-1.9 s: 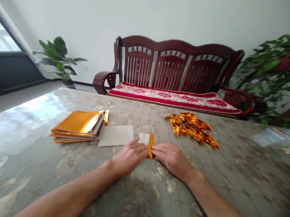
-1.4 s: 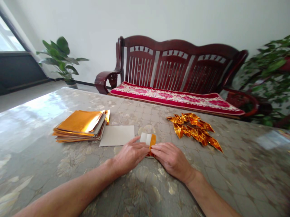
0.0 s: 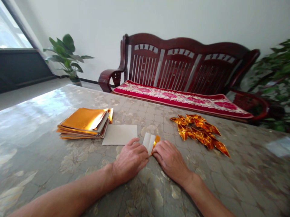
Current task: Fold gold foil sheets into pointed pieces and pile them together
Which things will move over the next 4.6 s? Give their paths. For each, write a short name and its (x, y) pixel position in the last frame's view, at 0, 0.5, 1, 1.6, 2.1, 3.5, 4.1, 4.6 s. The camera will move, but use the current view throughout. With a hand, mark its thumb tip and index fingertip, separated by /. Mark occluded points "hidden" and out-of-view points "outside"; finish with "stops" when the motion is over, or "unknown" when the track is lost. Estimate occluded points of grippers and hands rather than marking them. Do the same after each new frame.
left hand: (150, 158)/(148, 160) (148, 157)/(146, 162) (145, 161)/(146, 161) (146, 161)/(144, 165) (145, 160)/(147, 162) (144, 164)/(149, 162) (145, 165)/(149, 162) (147, 165)/(152, 163)
right hand: (153, 152)/(154, 154) (152, 149)/(155, 153) (153, 149)/(154, 153) (152, 150)/(154, 153) (152, 150)/(154, 152) (154, 146)/(154, 149) (155, 148)/(153, 147) (164, 139)/(160, 138)

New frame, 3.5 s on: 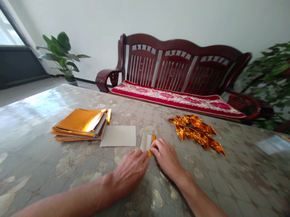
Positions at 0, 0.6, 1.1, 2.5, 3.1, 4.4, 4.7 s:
partly folded gold foil sheet: (147, 146) (147, 146) (148, 145) (150, 147) (152, 149) (149, 163) (150, 159)
left hand: (143, 165)/(148, 163) (144, 166)/(148, 163) (145, 166)/(151, 164) (147, 166)/(157, 160) (148, 168)/(157, 166) (144, 145)/(144, 149) (144, 143)/(145, 148)
right hand: (152, 147)/(153, 150) (154, 149)/(152, 148) (162, 140)/(159, 139) (158, 142)/(157, 141) (157, 142)/(156, 144) (151, 145)/(148, 148) (154, 154)/(147, 145)

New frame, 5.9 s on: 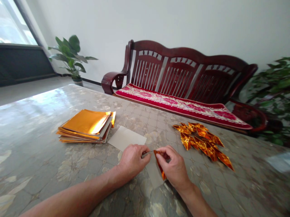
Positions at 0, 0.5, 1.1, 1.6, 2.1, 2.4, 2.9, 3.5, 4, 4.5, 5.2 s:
partly folded gold foil sheet: (155, 169) (154, 170) (153, 171) (153, 171) (153, 171) (152, 171) stops
left hand: (147, 154)/(149, 157) (146, 154)/(147, 160) (146, 155)/(147, 160) (145, 154)/(148, 158) (145, 154)/(147, 159) (145, 154)/(148, 158) (145, 153)/(149, 157) (144, 152)/(145, 158) (144, 152)/(146, 155) (144, 151)/(145, 155) (144, 152)/(144, 153)
right hand: (159, 153)/(157, 154) (157, 154)/(155, 156) (157, 155)/(153, 155) (157, 157)/(151, 155) (157, 156)/(151, 154) (157, 158)/(150, 155) (155, 157)/(150, 156) (153, 158)/(148, 156) (153, 160)/(149, 159) (153, 161)/(148, 159) (154, 165)/(148, 162)

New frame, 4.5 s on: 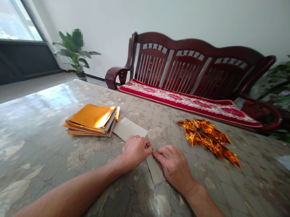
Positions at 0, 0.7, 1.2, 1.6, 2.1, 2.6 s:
partly folded gold foil sheet: (155, 166) (155, 166) (160, 168) (162, 169) (162, 169) (157, 161)
left hand: (148, 146)/(149, 149) (148, 147)/(148, 147) (152, 163)/(155, 157) (151, 167)/(158, 156) (150, 167)/(157, 160) (148, 158)/(157, 153)
right hand: (158, 156)/(153, 154) (158, 159)/(153, 157) (166, 158)/(157, 161) (166, 154)/(157, 155) (168, 157)/(162, 159) (177, 159)/(165, 158)

